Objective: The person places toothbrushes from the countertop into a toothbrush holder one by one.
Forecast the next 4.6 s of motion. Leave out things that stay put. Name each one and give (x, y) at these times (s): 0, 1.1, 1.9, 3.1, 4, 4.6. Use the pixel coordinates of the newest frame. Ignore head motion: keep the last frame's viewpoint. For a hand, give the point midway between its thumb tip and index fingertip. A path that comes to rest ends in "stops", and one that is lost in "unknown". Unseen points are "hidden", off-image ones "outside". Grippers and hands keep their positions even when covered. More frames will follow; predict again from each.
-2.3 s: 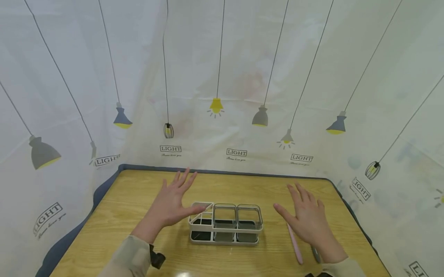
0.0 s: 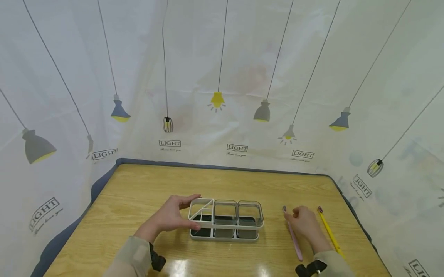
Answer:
pink toothbrush: (292, 234) (292, 235) (296, 236) (295, 228) (293, 207) (288, 196)
right hand: (286, 209) (285, 214) (290, 213) (289, 200) (289, 183) (286, 172)

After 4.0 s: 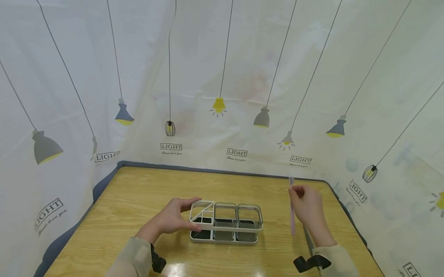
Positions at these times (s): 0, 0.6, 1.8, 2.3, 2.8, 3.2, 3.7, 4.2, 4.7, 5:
pink toothbrush: (292, 207) (287, 195) (255, 184) (231, 183) (215, 191) (208, 205) (205, 215) stops
right hand: (288, 186) (285, 175) (257, 170) (234, 170) (218, 179) (209, 192) (205, 202) (205, 201) (211, 200) (229, 192)

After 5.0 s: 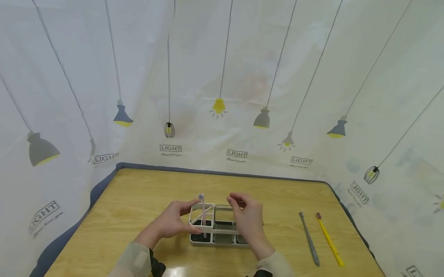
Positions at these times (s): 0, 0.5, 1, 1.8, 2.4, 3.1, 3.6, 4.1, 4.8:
gray toothbrush: (309, 239) (309, 239) (309, 239) (309, 239) (308, 236) (308, 238) (310, 234) (308, 227) (309, 214)
right hand: (229, 194) (283, 179) (299, 186) (301, 210) (301, 216) (303, 217) (303, 212) (301, 201) (303, 190)

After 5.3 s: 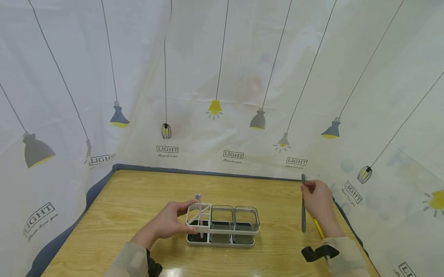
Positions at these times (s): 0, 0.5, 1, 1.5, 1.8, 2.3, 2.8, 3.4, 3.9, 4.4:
gray toothbrush: (303, 205) (298, 197) (288, 192) (267, 188) (255, 188) (232, 188) (215, 194) (210, 209) stops
right hand: (299, 183) (295, 176) (287, 172) (268, 171) (256, 171) (236, 172) (219, 180) (211, 197) (211, 200) (249, 191)

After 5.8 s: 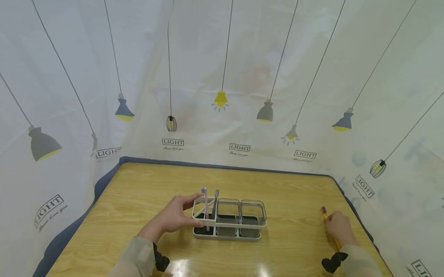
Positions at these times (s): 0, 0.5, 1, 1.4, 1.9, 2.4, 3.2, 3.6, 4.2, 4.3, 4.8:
yellow toothbrush: hidden (334, 236) (333, 231) (333, 226) (329, 206) (322, 190) (308, 177) (295, 173) (270, 171) (266, 171) (245, 175)

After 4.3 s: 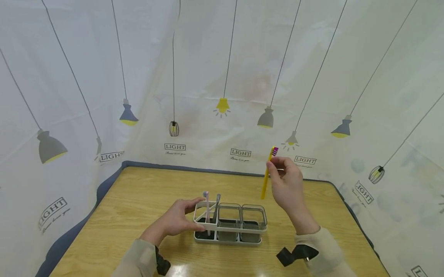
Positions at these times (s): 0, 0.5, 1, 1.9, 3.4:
yellow toothbrush: (267, 174) (247, 177) (232, 181) (218, 193) (214, 213)
right hand: (267, 161) (247, 165) (232, 169) (219, 181) (215, 202)

